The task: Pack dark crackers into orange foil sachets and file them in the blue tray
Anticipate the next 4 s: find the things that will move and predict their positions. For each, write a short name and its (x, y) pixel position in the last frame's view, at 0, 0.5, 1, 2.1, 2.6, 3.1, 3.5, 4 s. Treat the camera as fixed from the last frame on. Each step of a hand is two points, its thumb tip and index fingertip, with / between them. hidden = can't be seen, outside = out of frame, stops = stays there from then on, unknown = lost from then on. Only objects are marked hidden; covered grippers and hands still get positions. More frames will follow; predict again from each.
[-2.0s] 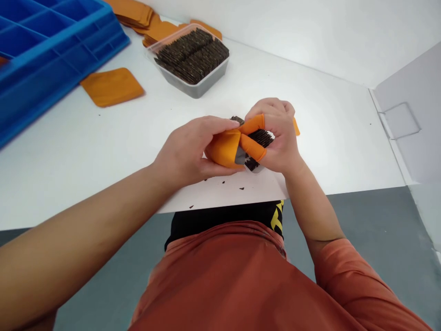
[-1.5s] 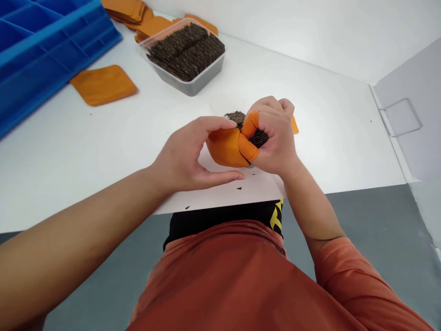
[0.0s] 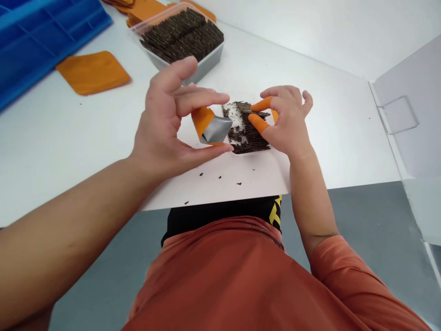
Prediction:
orange foil sachet: (210, 126) (205, 125) (218, 138) (205, 139) (203, 133) (205, 140) stops
dark cracker: hidden (263, 94) (240, 132) (217, 134) (214, 129) (215, 134) (215, 134) (213, 139)
left hand: (227, 165)/(194, 73) (224, 167)/(176, 61) (230, 178)/(213, 71) (217, 178)/(217, 98) (224, 168)/(215, 99) (223, 168)/(218, 109) (222, 169)/(216, 111) (225, 165)/(219, 108)
right hand: (252, 117)/(252, 115) (261, 87)/(254, 91) (239, 135)/(228, 129) (227, 124)/(215, 121) (225, 124)/(225, 122) (231, 139)/(216, 132) (228, 144)/(215, 140) (223, 144)/(217, 104)

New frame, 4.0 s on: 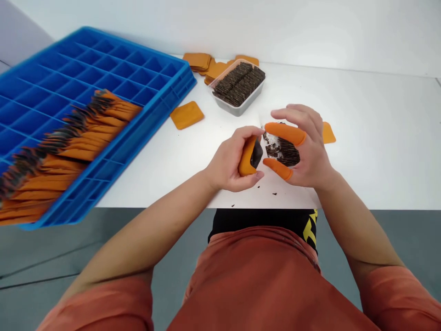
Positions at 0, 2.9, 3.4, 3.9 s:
orange foil sachet: (250, 155) (110, 115) (117, 113) (122, 111)
left hand: (264, 176)/(261, 130) (141, 116)/(138, 113) unknown
right hand: (264, 158)/(263, 130) (271, 146)/(267, 144) (271, 146)/(268, 145) (274, 139)/(273, 146)

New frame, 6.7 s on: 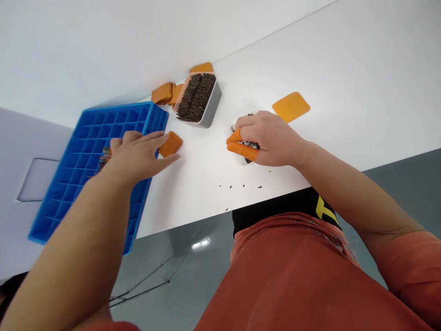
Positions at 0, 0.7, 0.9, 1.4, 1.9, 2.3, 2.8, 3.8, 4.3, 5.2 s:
orange foil sachet: (171, 144) (148, 121) (135, 108) (227, 99) (235, 139) (226, 126) (218, 132) (235, 125) (226, 145) (225, 134)
right hand: (231, 145)/(238, 150) (234, 142)/(237, 144) (227, 146)/(224, 133) (234, 98)/(245, 107) (219, 156)/(246, 143) (224, 133)/(233, 133) (222, 144)/(228, 140) (229, 124)/(236, 126) (227, 160)/(228, 143) (236, 138)/(239, 128)

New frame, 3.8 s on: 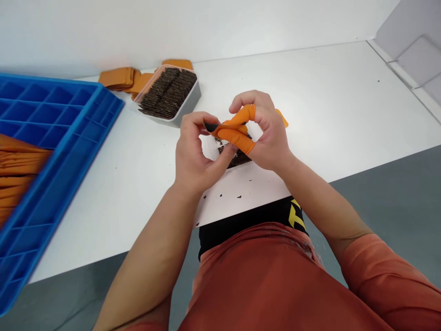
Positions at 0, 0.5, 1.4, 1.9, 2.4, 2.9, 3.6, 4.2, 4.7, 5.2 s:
orange foil sachet: (220, 130) (209, 150) (207, 138) (223, 141) (222, 139) (218, 140) (211, 139) (220, 144) (225, 150) (227, 146)
left hand: (242, 151)/(218, 122) (245, 155)/(214, 138) (241, 149)/(205, 126) (242, 151)/(222, 132) (213, 137)/(216, 140) (203, 126)/(208, 136) (191, 119)/(196, 134) (209, 134)/(211, 140) (220, 144)/(220, 145) (243, 170)/(219, 131)
right hand: (215, 128)/(222, 131) (214, 167)/(211, 148) (221, 144)/(224, 134) (237, 131)/(223, 121) (229, 134)/(221, 117) (234, 137)/(227, 132) (224, 132)/(225, 137) (230, 143)/(213, 103) (223, 145)/(213, 121) (227, 146)/(241, 149)

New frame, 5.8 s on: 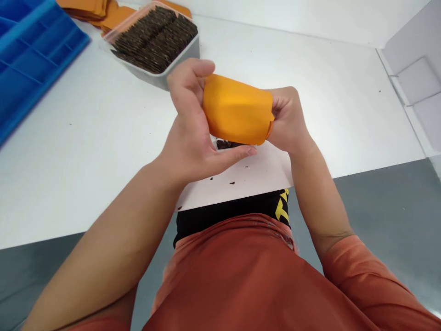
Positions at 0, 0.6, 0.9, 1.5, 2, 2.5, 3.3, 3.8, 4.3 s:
orange foil sachet: (238, 110) (243, 119) (248, 124) (247, 119) (231, 116) (223, 104) (210, 101) (217, 103) (218, 105)
left hand: (247, 148)/(205, 77) (252, 155)/(228, 104) (254, 168)/(240, 107) (248, 134)/(250, 85) (236, 125)/(243, 96) (242, 151)/(230, 77) (230, 150)/(214, 75) (236, 154)/(223, 75) (238, 154)/(226, 77)
right hand: (231, 119)/(256, 126) (237, 127)/(263, 126) (238, 136)/(266, 126) (231, 124)/(260, 126) (231, 105)/(227, 96) (233, 96)/(223, 70) (245, 111)/(242, 105) (246, 111)/(245, 102) (249, 106)/(243, 103)

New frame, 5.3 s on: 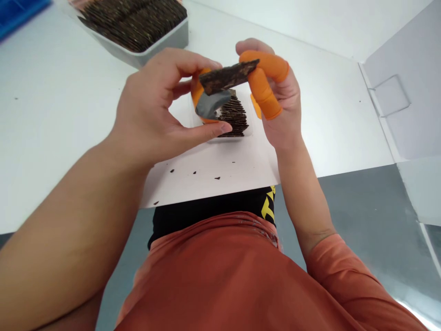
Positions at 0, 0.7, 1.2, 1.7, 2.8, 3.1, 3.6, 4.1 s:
orange foil sachet: hidden (194, 83) (196, 104) (194, 102) (200, 110) (197, 109) (202, 122) (204, 119)
dark cracker: (229, 76) (221, 78) (211, 92) hidden hidden hidden hidden hidden
right hand: (244, 77)/(223, 58) (239, 78)/(222, 68) (223, 99)/(211, 90) (225, 102)/(207, 107) (221, 120)/(203, 106) (242, 116)/(216, 68) (215, 122)/(211, 90) (208, 130)/(223, 124)

